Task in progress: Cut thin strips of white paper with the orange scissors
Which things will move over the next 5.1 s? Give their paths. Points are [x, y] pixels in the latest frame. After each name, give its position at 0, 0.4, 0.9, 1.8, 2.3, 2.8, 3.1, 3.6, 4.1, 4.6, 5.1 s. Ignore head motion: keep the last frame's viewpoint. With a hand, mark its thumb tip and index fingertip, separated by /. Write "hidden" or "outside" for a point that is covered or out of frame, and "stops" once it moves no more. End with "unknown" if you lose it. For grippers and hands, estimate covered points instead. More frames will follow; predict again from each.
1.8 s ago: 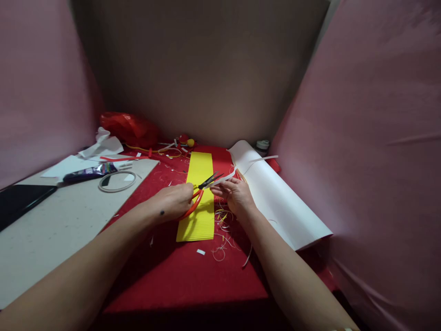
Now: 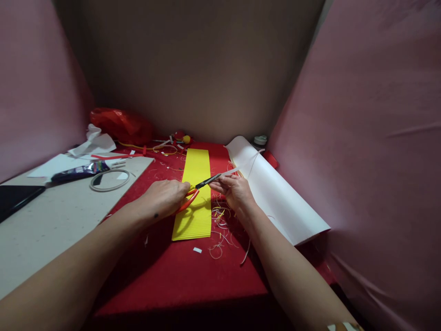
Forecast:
right hand: [219, 177]/[223, 177] [216, 179]/[217, 178] [216, 180]/[217, 179] [221, 176]/[223, 176] [217, 179]/[218, 178] [218, 177]/[219, 178] [214, 180]/[213, 179] [215, 180]/[214, 179] [221, 175]/[224, 176] [219, 176]/[221, 177] [223, 174]/[226, 174]

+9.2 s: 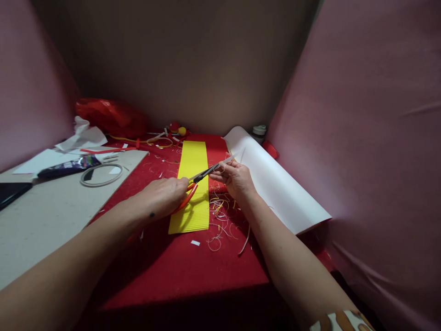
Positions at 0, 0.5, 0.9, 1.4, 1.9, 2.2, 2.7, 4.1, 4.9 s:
orange and yellow handled scissors: [194, 180] [193, 180] [193, 180] [193, 181] [194, 180] [193, 180] [194, 180] [194, 180] [180, 162]
left hand: [186, 191]/[182, 194] [185, 190]/[181, 192] [185, 189]/[181, 191] [185, 191]/[181, 193] [184, 190]/[182, 193] [192, 188]/[183, 195] [186, 191]/[183, 195] [192, 189]/[183, 194] [179, 181]/[174, 184]

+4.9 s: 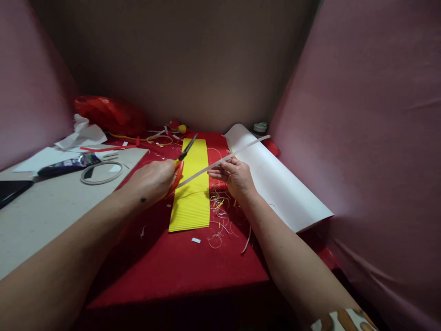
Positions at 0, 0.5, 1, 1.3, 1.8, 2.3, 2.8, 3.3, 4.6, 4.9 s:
orange and yellow handled scissors: [181, 160] [175, 157] [187, 162] [178, 149] [191, 160] [191, 167] [182, 167] hidden [194, 174] [195, 175]
long narrow white paper strip: [220, 161] [217, 163] [221, 160] [215, 140] [205, 165] [226, 158] [222, 160] [214, 162] [203, 169] [202, 169]
left hand: [179, 178]/[175, 182] [192, 174]/[180, 174] [188, 178]/[183, 177] [179, 167]/[173, 169] [194, 179]/[188, 177] [190, 181]/[181, 182] [178, 181]/[169, 181] unknown
right hand: [220, 163]/[221, 163] [220, 163]/[221, 163] [217, 162]/[218, 163] [213, 182]/[212, 179] [205, 165]/[203, 174] [229, 153]/[229, 154] [235, 155]/[234, 155] [229, 159]/[231, 157] [216, 163]/[216, 163] [216, 162]/[217, 163]

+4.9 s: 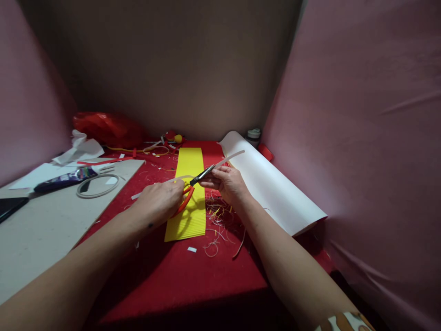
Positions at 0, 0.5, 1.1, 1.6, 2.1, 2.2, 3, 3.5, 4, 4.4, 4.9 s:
orange and yellow handled scissors: [190, 183] [190, 184] [190, 185] [189, 184] [190, 186] [190, 186] [184, 175] [184, 170] [182, 170] [178, 169] [177, 162]
long narrow white paper strip: [197, 177] [195, 177] [191, 175] [189, 174] [188, 175] [188, 175] [197, 176] [195, 179] [194, 178] stops
left hand: [182, 194]/[180, 193] [182, 193]/[180, 195] [182, 197]/[178, 199] [180, 197]/[178, 196] [183, 197]/[178, 199] [183, 198]/[178, 200] [178, 190]/[177, 192] [194, 185]/[189, 181] [191, 186]/[186, 182] [188, 183]/[184, 180] [175, 179]/[176, 177]
right hand: [210, 170]/[211, 171] [214, 168]/[216, 166] [214, 167]/[215, 169] [211, 168]/[212, 170] [209, 170]/[210, 170] [207, 171]/[208, 171] [211, 172]/[209, 173] [207, 172]/[206, 174] [215, 166]/[213, 168] stops

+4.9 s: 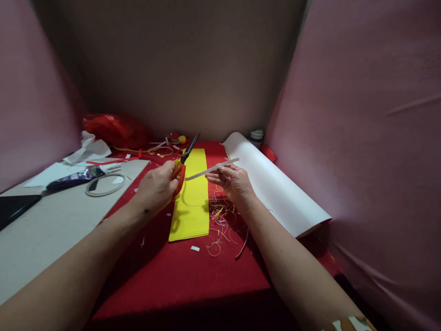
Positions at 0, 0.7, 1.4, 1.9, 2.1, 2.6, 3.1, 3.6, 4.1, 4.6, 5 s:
orange and yellow handled scissors: [181, 163] [192, 184] [193, 184] [194, 185] [194, 185] [194, 186] [194, 185] [186, 166] [185, 168] [178, 166] [169, 160]
long narrow white paper strip: [195, 176] [188, 173] [187, 173] [186, 173] [186, 173] [186, 173] [184, 173] [196, 180] [196, 179] [197, 173] [199, 166]
left hand: [179, 179]/[180, 177] [190, 191]/[185, 193] [185, 193]/[182, 194] [184, 195]/[182, 199] [190, 194]/[183, 201] [187, 196]/[182, 200] [184, 198]/[184, 201] [193, 182]/[191, 176] [193, 185]/[191, 180] [189, 182]/[186, 177] [185, 175]/[178, 172]
right hand: [219, 167]/[220, 167] [215, 170]/[221, 164] [215, 171]/[221, 165] [215, 171]/[219, 166] [214, 173]/[218, 166] [211, 174]/[215, 168] [211, 176]/[215, 167] [211, 175]/[214, 170] [218, 168]/[215, 171] [226, 161]/[218, 161] [243, 154]/[236, 154]

